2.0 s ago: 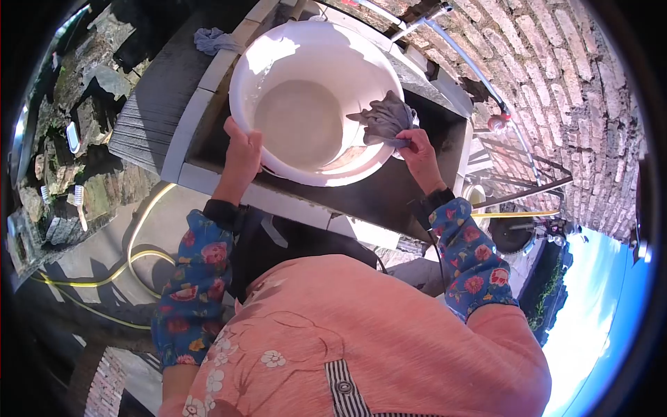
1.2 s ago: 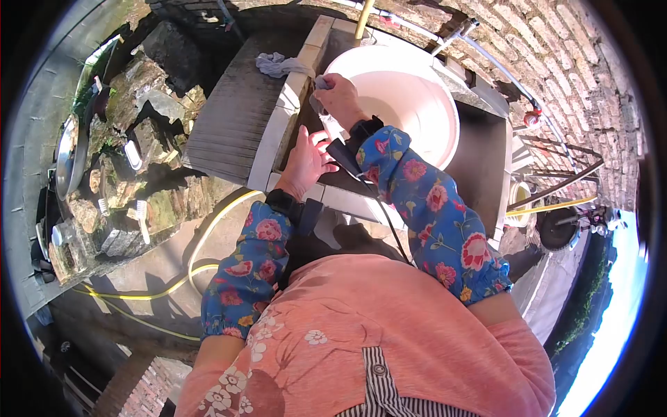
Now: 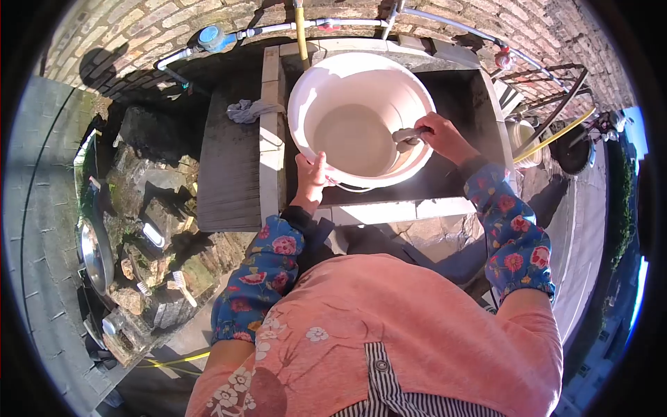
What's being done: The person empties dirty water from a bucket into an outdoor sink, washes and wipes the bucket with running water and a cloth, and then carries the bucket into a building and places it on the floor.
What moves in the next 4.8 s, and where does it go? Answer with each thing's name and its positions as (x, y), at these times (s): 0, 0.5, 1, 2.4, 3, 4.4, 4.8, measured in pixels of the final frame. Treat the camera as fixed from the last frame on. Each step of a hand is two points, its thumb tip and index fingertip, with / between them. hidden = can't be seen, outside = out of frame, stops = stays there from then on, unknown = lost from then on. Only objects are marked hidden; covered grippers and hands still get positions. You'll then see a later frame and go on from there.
white plastic bucket: (361, 121) (372, 100) (371, 116) (405, 114) (345, 115) (323, 127) (346, 111)
grey wiping cloth: (407, 138) (301, 126) (425, 113) (482, 112) (328, 68) (307, 79) (313, 110)
left hand: (326, 151)/(318, 155) (323, 149)/(315, 149) (322, 146)/(300, 133) (375, 86)/(371, 87) (300, 102)/(304, 112) (295, 170)/(297, 173) (294, 117)/(301, 129)
right hand: (424, 130)/(418, 124) (286, 98)/(281, 98) (441, 114)/(433, 104) (488, 127)/(486, 120) (335, 72)/(328, 66) (330, 78)/(327, 74) (321, 135)/(308, 126)

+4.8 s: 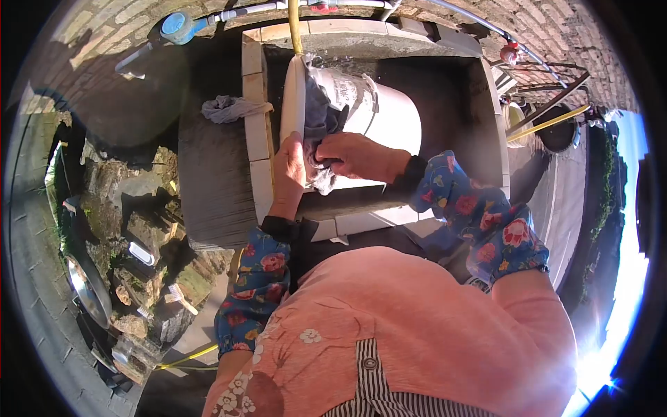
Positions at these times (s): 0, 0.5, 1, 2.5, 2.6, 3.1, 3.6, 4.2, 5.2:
white plastic bucket: (356, 123) (365, 116) (357, 121) (373, 126) (379, 128) (368, 123) (382, 132) (382, 126) (378, 118)
grey wiping cloth: (323, 130) (447, 106) (382, 90) (415, 102) (415, 115) (413, 124) (391, 148) (388, 127) (364, 116)
left hand: (295, 132)/(302, 144) (345, 148)/(312, 107) (322, 165)/(303, 145) (358, 105)/(326, 97) (363, 96)/(336, 99) (341, 98)/(321, 97) (337, 102)/(333, 99) (331, 95)/(328, 93) (328, 129)/(325, 138)
right hand: (334, 162)/(319, 152) (438, 129)/(437, 115) (393, 71)/(387, 71) (405, 92)/(409, 79) (383, 115)/(387, 96) (432, 111)/(441, 106) (358, 134)/(363, 115) (353, 136)/(349, 115) (336, 102)/(330, 83)

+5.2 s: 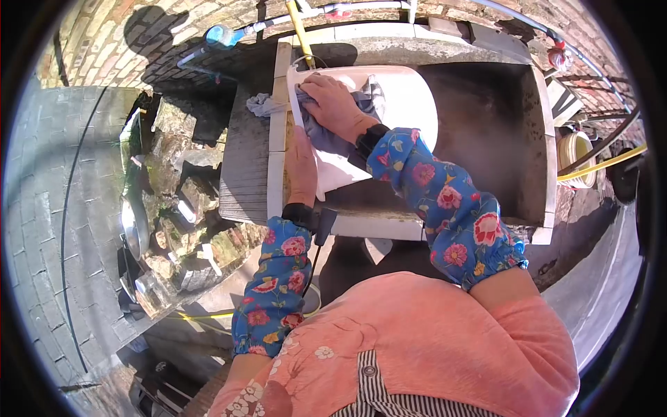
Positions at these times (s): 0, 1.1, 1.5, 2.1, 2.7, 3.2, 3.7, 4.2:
white plastic bucket: (363, 120) (367, 115) (357, 126) (354, 117) (359, 126) (349, 126) (339, 149) (366, 120)
grey wiping cloth: (342, 117) (338, 109) (416, 102) (371, 105) (356, 102) (340, 100) (307, 73) (352, 118)
left hand: (300, 127)/(310, 136) (288, 119)/(311, 131) (293, 111)/(322, 121) (319, 157)/(323, 151) (318, 96)/(330, 108) (292, 106)/(314, 125) (300, 158)/(309, 168) (307, 95)/(326, 108)
right hand: (310, 103)/(304, 86) (306, 123)/(303, 107) (417, 74)/(423, 69) (355, 119)/(360, 100) (328, 130)/(327, 107) (310, 118)/(308, 95) (305, 78)/(308, 72) (352, 144)/(341, 123)

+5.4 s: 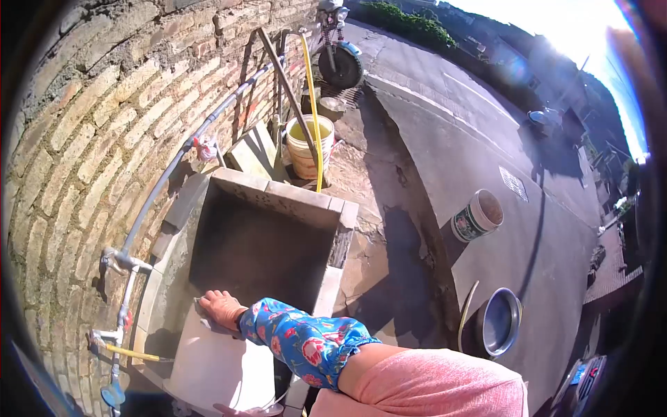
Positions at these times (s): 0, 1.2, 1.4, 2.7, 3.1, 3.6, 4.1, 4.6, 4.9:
white plastic bucket: (224, 365) (242, 367) (225, 374) (212, 379) (211, 368) (209, 357) (207, 355) (199, 340) (203, 340)
grey wiping cloth: (206, 316) (288, 365) (255, 373) (207, 382) (196, 370) (214, 357) (231, 311) (198, 288) (232, 285)
left hand: (218, 393)/(217, 384) (243, 401)/(225, 389) (214, 394)/(208, 379) (169, 393)/(181, 377) (173, 394)/(181, 378) (219, 390)/(218, 394) (223, 388)/(218, 386) (189, 371)/(188, 367) (202, 380)/(198, 377)
right hand: (210, 309)/(204, 301) (295, 366)/(288, 355) (260, 382)/(251, 373) (196, 386)/(184, 382) (205, 390)/(191, 387) (222, 350)/(214, 349) (231, 337)/(225, 331) (205, 303)/(199, 295) (229, 285)/(226, 278)

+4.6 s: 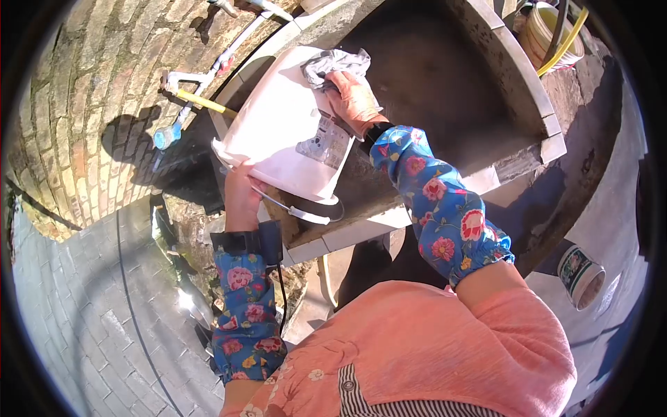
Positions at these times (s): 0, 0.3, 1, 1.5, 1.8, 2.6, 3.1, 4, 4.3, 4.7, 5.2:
white plastic bucket: (290, 125) (296, 127) (284, 134) (273, 143) (280, 145) (277, 150) (238, 157) (249, 190) (288, 156) (283, 142) (273, 177)
grey wiping cloth: (333, 67) (380, 87) (331, 124) (411, 132) (422, 118) (412, 116) stops
left hand: (250, 156)/(254, 149) (258, 172)/(258, 163) (251, 164)/(259, 159) (294, 181)/(286, 172) (270, 187)/(265, 175) (240, 173)/(247, 163) (191, 152)/(203, 146) (242, 208)/(269, 192) (230, 203)/(251, 184) (319, 190)/(335, 188) (272, 234)/(263, 202)
right hand: (330, 89)/(329, 76) (376, 84)/(378, 75) (300, 174)/(289, 165) (401, 123)/(399, 117) (410, 106)/(407, 100) (317, 79)/(331, 76) (249, 187)/(237, 165) (218, 153)/(216, 140) (236, 128)/(236, 120) (229, 96)/(236, 80) (371, 106)/(378, 37)

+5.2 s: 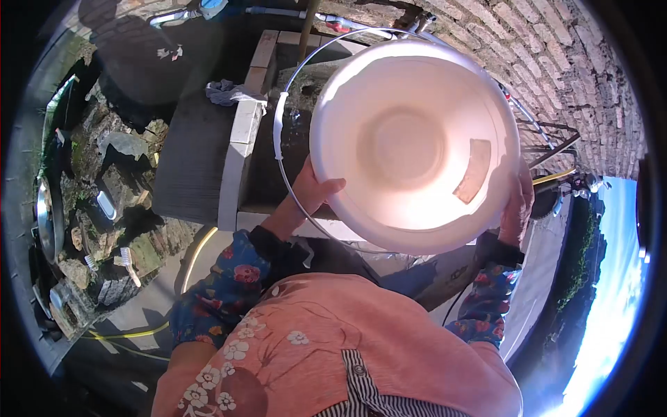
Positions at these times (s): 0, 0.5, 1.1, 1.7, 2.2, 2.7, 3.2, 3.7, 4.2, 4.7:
white plastic bucket: (414, 146) (350, 113) (304, 134) (258, 127) (118, 258) (110, 284) (127, 265) (124, 247) (345, 134) (467, 165)
grey wiping cloth: (395, 172) (395, 172) (395, 172) (385, 170) (305, 123) (241, 130) stops
left hand: (343, 180)/(334, 148) (281, 88)/(272, 72) (403, 141)/(390, 148) (169, 136)/(164, 132) (69, 347)/(69, 330) (80, 343)/(78, 332) (84, 346)/(84, 331) (71, 325)/(69, 308) (168, 140)/(219, 155) (291, 83)/(297, 84)
right hand: (512, 170)/(515, 155) (405, 150)/(399, 137) (303, 191)/(298, 181) (392, 175)/(391, 168) (321, 117)/(320, 108) (249, 129)/(249, 125) (297, 62)/(296, 63) (266, 120)/(254, 116) (456, 171)/(451, 141) (518, 236)/(526, 217)

